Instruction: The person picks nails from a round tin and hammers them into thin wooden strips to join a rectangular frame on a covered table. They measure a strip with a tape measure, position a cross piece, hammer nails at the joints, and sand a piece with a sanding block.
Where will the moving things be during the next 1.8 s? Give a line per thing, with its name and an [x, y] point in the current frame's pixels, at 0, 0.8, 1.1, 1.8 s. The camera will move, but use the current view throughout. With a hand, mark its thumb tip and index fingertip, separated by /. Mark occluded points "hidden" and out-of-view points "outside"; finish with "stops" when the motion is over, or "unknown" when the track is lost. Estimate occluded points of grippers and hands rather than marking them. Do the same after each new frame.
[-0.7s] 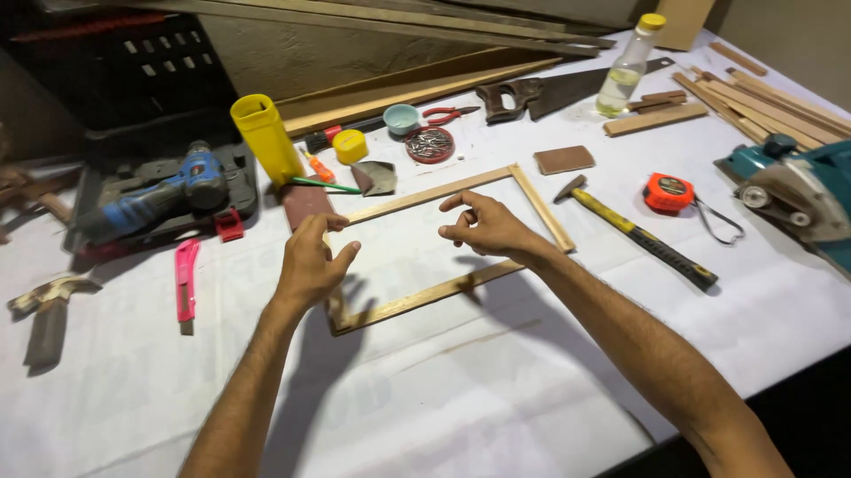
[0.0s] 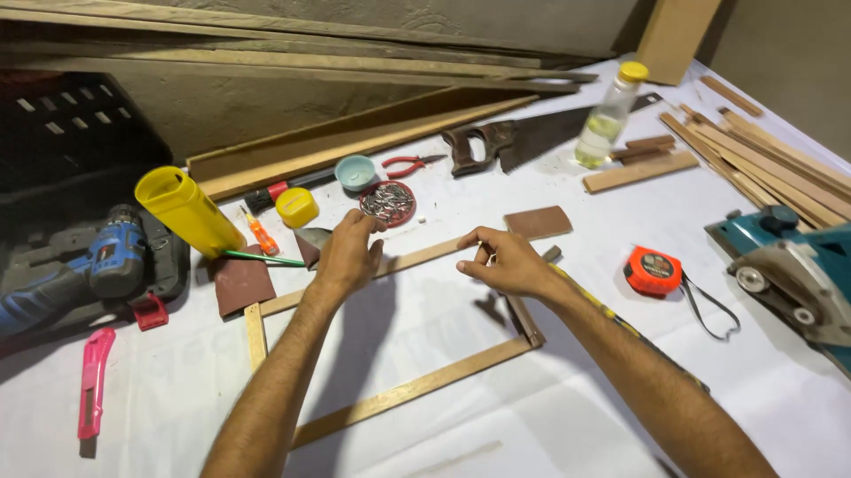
left hand: [380, 246]/[381, 230] [389, 223]/[388, 220] [382, 213]/[380, 211] [393, 205]/[388, 193]
right hand: [461, 268]/[462, 254] [415, 212]/[417, 214] [412, 212]/[412, 213] [400, 212]/[401, 219]

